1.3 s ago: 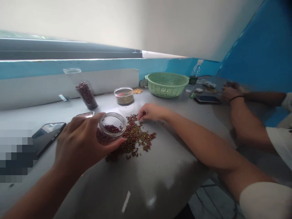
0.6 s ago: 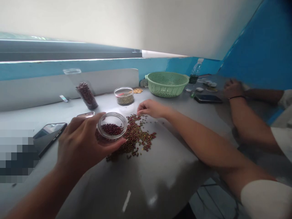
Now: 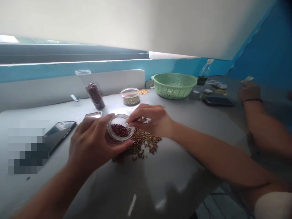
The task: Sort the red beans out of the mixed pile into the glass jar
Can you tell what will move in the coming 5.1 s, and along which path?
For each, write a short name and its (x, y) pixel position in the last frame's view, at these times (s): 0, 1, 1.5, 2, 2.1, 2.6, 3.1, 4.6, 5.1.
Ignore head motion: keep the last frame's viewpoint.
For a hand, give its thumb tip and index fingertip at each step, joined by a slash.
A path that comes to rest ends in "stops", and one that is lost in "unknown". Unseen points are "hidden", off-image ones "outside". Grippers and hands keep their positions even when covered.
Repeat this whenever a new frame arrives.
right hand: (130, 126)/(128, 124) (149, 123)/(147, 123) (148, 123)/(147, 124) (145, 120)/(145, 122) (137, 117)/(137, 118) (124, 127)/(123, 126) (146, 118)/(145, 118) stops

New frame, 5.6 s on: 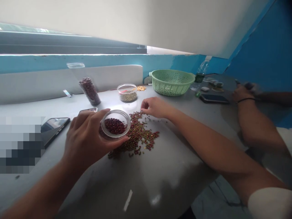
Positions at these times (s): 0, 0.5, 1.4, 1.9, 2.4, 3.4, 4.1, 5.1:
clear glass jar with red beans: (114, 126) (116, 132) (114, 134) (114, 133) (114, 132) (113, 124) (102, 119) (107, 123)
left hand: (124, 134)/(108, 110) (123, 140)/(113, 113) (124, 144)/(111, 114) (126, 144)/(113, 112) (125, 143)/(111, 111) (125, 133)/(105, 108) (124, 131)/(94, 104) (125, 135)/(100, 106)
right hand: (142, 111)/(142, 112) (131, 109)/(124, 108) (142, 116)/(141, 116) (142, 113)/(141, 113) (142, 115)/(140, 117) (123, 120)/(121, 122) (141, 150)/(141, 148) (140, 148)/(140, 153)

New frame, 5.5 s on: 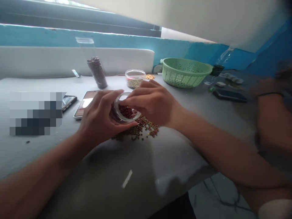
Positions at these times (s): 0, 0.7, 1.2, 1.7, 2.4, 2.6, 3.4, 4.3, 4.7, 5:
clear glass jar with red beans: (125, 109) (117, 103) (118, 105) (120, 106) (127, 122) (127, 119) (125, 114) (130, 114) (125, 111) (126, 112)
left hand: (135, 123)/(121, 91) (129, 116)/(111, 86) (131, 118)/(113, 88) (131, 119)/(116, 89) (132, 135)/(129, 101) (131, 130)/(130, 99) (132, 130)/(124, 93) (135, 129)/(124, 94) (134, 124)/(121, 91) (134, 127)/(123, 94)
right hand: (131, 100)/(122, 105) (154, 138)/(151, 136) (152, 134)/(152, 137) (148, 112)/(148, 113) (141, 113)/(134, 113) (147, 106)/(133, 108) (156, 134)/(154, 133) (156, 133)/(155, 131) (161, 132)/(156, 128) (161, 131)/(156, 128)

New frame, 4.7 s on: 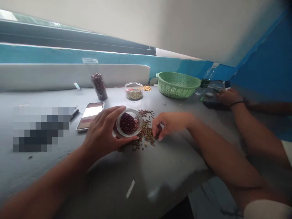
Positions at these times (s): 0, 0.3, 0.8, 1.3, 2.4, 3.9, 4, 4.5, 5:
clear glass jar with red beans: (127, 123) (128, 125) (128, 125) (129, 124) (125, 120) (127, 121) (127, 121) (131, 125) (133, 130)
left hand: (134, 135)/(124, 107) (135, 138)/(126, 109) (136, 140)/(127, 110) (136, 138)/(127, 108) (133, 130)/(122, 104) (134, 131)/(124, 105) (134, 132)/(124, 106) (136, 136)/(130, 110) (135, 140)/(135, 113)
right hand: (159, 142)/(154, 137) (159, 141)/(154, 138) (155, 137)/(153, 138) (154, 132)/(155, 133) (155, 139)/(153, 136) (160, 130)/(161, 132) (159, 129)/(161, 131) (144, 118)/(142, 119) (162, 130)/(159, 126)

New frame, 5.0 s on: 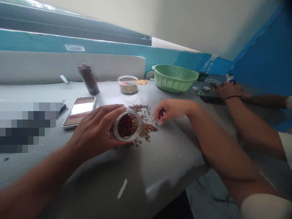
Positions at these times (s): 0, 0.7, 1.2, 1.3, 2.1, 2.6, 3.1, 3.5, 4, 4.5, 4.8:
clear glass jar with red beans: (125, 126) (124, 124) (124, 124) (126, 124) (116, 114) (116, 113) (114, 112) (119, 116) (118, 115) (110, 110) (116, 112)
left hand: (129, 136)/(126, 107) (130, 136)/(124, 107) (130, 134)/(127, 106) (131, 135)/(128, 109) (125, 124)/(110, 97) (125, 124)/(110, 97) (123, 122)/(108, 96) (128, 126)/(114, 99) (126, 125)/(113, 99) (120, 118)/(103, 95) (125, 122)/(112, 98)
right hand: (158, 125)/(155, 122) (167, 117)/(165, 114) (152, 114)/(154, 113) (142, 109)/(143, 109) (143, 111)/(148, 110) (142, 104)/(142, 104) (140, 98)/(141, 100) (120, 109)/(119, 114) (122, 111)/(117, 116) (130, 110)/(130, 108) (127, 104)/(125, 103)

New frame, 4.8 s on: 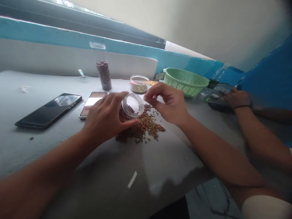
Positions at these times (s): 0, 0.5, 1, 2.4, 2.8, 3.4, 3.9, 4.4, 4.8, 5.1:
clear glass jar with red beans: (130, 108) (123, 103) (123, 104) (124, 104) stops
left hand: (136, 119)/(129, 94) (132, 112)/(118, 89) (132, 112)/(118, 90) (131, 114)/(119, 90) (132, 114)/(119, 89) (132, 114)/(120, 89) stops
right hand: (144, 101)/(143, 100) (137, 134)/(131, 132) (142, 125)/(136, 127) (146, 122)/(138, 125) (143, 122)/(138, 124) (139, 129)/(138, 131) (142, 125)/(140, 128) (142, 127)/(141, 131) (145, 125)/(144, 126) (147, 125)/(144, 128)

